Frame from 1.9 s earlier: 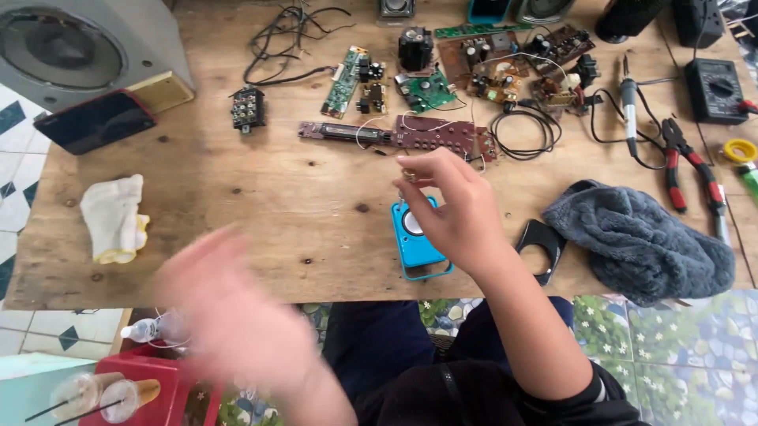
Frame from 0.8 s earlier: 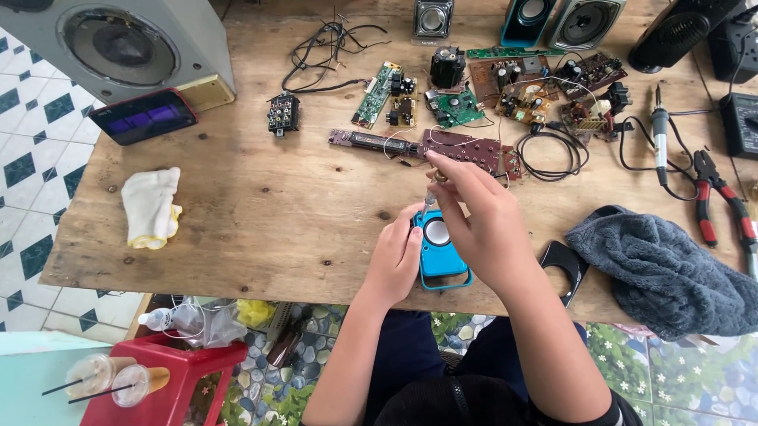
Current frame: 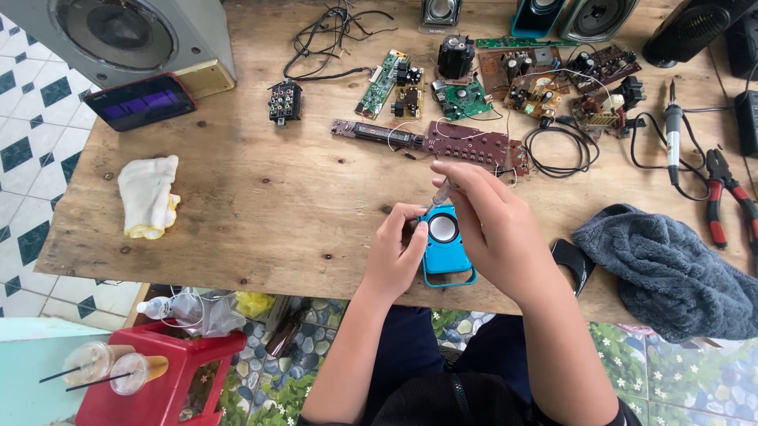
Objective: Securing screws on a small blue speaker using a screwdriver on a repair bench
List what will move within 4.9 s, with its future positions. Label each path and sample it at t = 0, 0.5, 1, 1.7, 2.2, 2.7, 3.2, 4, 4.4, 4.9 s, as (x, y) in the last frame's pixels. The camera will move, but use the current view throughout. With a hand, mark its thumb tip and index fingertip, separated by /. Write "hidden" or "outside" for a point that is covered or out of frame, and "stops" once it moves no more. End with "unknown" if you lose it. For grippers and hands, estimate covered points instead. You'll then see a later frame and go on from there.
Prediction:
clear-handled screwdriver: (441, 195) (483, 224) (590, 280) (554, 268) (562, 274) (542, 244) (533, 251) (517, 234) (510, 226) (501, 232)
left hand: (423, 227)/(425, 217) (424, 226)/(428, 216) (423, 223)/(429, 221) (420, 224)/(428, 220) (420, 225)/(428, 221) (424, 226)/(429, 214) (430, 233)/(441, 212) (433, 238)/(442, 215) stops
right hand: (452, 193)/(433, 168) (510, 233)/(514, 216) (599, 230)/(589, 221) (518, 242)/(519, 243) (521, 249)/(525, 250) (528, 240)/(532, 240) (507, 242)/(500, 234) (487, 227)/(481, 219) (479, 217)/(475, 211) (474, 221)/(467, 217)

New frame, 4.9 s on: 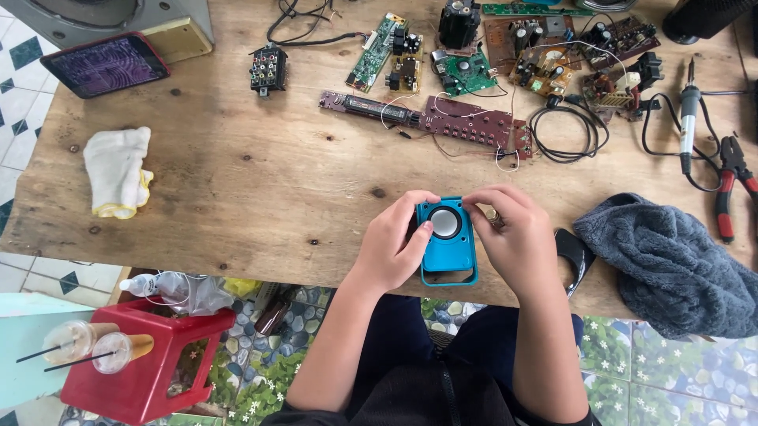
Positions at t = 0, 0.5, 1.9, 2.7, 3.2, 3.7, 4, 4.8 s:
clear-handled screwdriver: (500, 221) (481, 225) (480, 220) (489, 222) (489, 223) (489, 223) (490, 224) (528, 196)
right hand: (471, 209)/(464, 204) (470, 215)/(463, 213) (462, 207)/(466, 205) (457, 203)/(464, 199) (459, 206)/(462, 204) (461, 206)/(463, 206) (460, 207)/(465, 206) (506, 196)/(512, 183)

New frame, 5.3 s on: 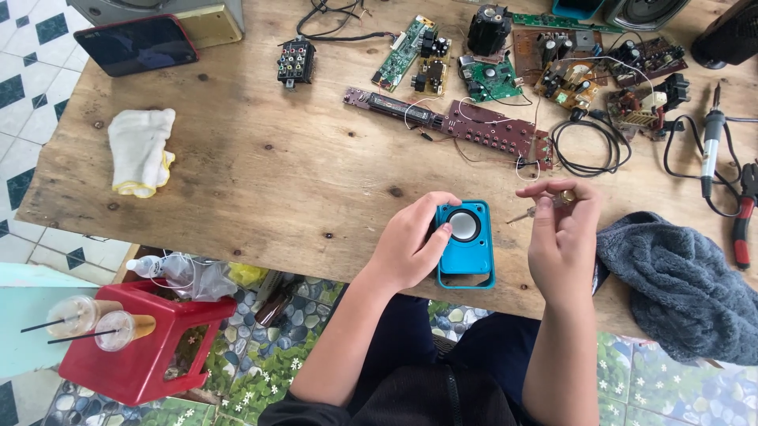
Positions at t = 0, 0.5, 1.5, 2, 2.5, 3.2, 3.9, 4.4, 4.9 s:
clear-handled screwdriver: (542, 206) (567, 205) (536, 215) (504, 232) (521, 196) (518, 200) (518, 196) (521, 201) (515, 197)
left hand: (445, 230)/(459, 203) (452, 228)/(467, 208) (449, 231)/(471, 204) (448, 232)/(471, 204) (449, 230)/(472, 201) (451, 228)/(471, 203) (450, 224)/(472, 201) (453, 218)/(482, 202) (456, 217)/(483, 203)
right hand: (552, 200)/(557, 187) (555, 206)/(592, 185) (542, 226)/(579, 195) (497, 234)/(500, 208) (517, 192)/(545, 157) (511, 186)/(532, 172) (549, 196)/(549, 162) (547, 205)/(549, 186) (537, 196)/(534, 179)

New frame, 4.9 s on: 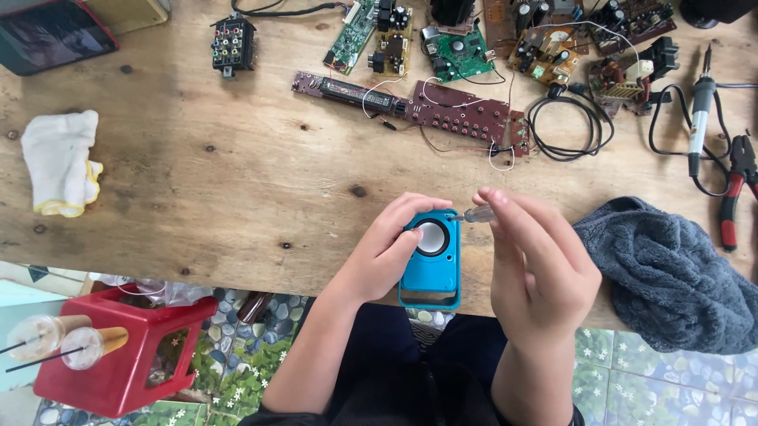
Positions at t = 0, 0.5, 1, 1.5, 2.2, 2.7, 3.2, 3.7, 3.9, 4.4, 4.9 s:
right hand: (502, 214)/(497, 195) (513, 200)/(512, 178) (493, 221)/(483, 195) (488, 224)/(478, 202) (493, 216)/(504, 203) (496, 212)/(510, 200) (496, 223)/(502, 191) (490, 215)/(501, 186) (492, 215)/(502, 185) (489, 215)/(495, 188) (495, 214)/(507, 184)

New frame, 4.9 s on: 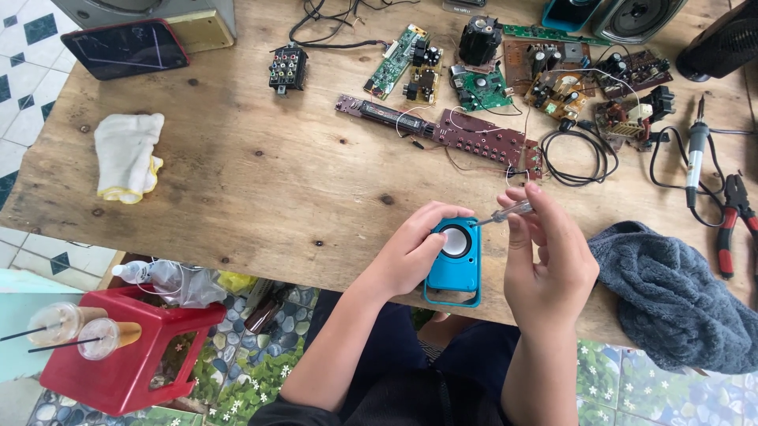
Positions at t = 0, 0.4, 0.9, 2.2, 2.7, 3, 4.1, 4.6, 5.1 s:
clear-handled screwdriver: (506, 213) (520, 213) (528, 219) (591, 198) (598, 182) (600, 186) (612, 201) (597, 210) (597, 210)
right hand: (519, 212)/(532, 185) (534, 211)/(552, 184) (548, 223)/(565, 204) (614, 195)/(646, 208) (608, 203)/(626, 223) (594, 205)/(616, 212) (602, 215)/(608, 202) (564, 223)/(569, 219) (541, 243)/(544, 251)

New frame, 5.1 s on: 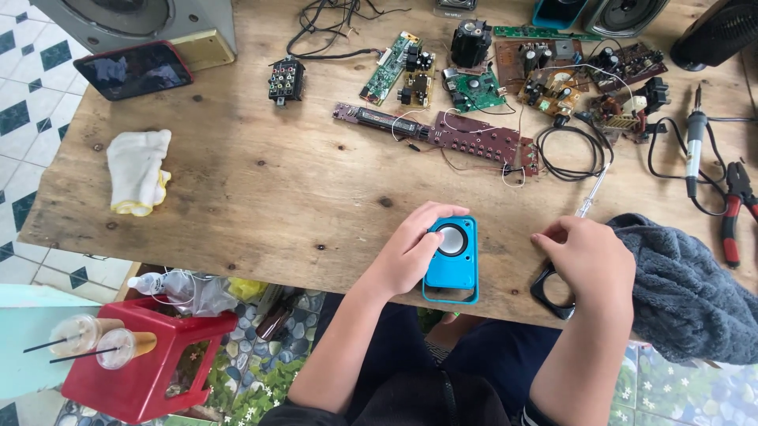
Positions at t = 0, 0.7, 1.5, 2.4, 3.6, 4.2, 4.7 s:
tiny dark screw: (532, 237) (519, 222) (497, 219) (468, 239) (472, 239) (462, 229) (466, 234)
left hand: (438, 230)/(467, 214) (436, 237)/(466, 214) (435, 238)/(467, 214) (436, 238)/(466, 213) (431, 236)/(455, 195) (430, 227)/(446, 192) (427, 228)/(448, 196)
right hand: (540, 238)/(543, 246) (524, 227)/(524, 225) (504, 228)/(500, 215) (481, 240)/(470, 237) (482, 244)/(481, 241) (472, 235)/(465, 232) (475, 236)/(468, 231)

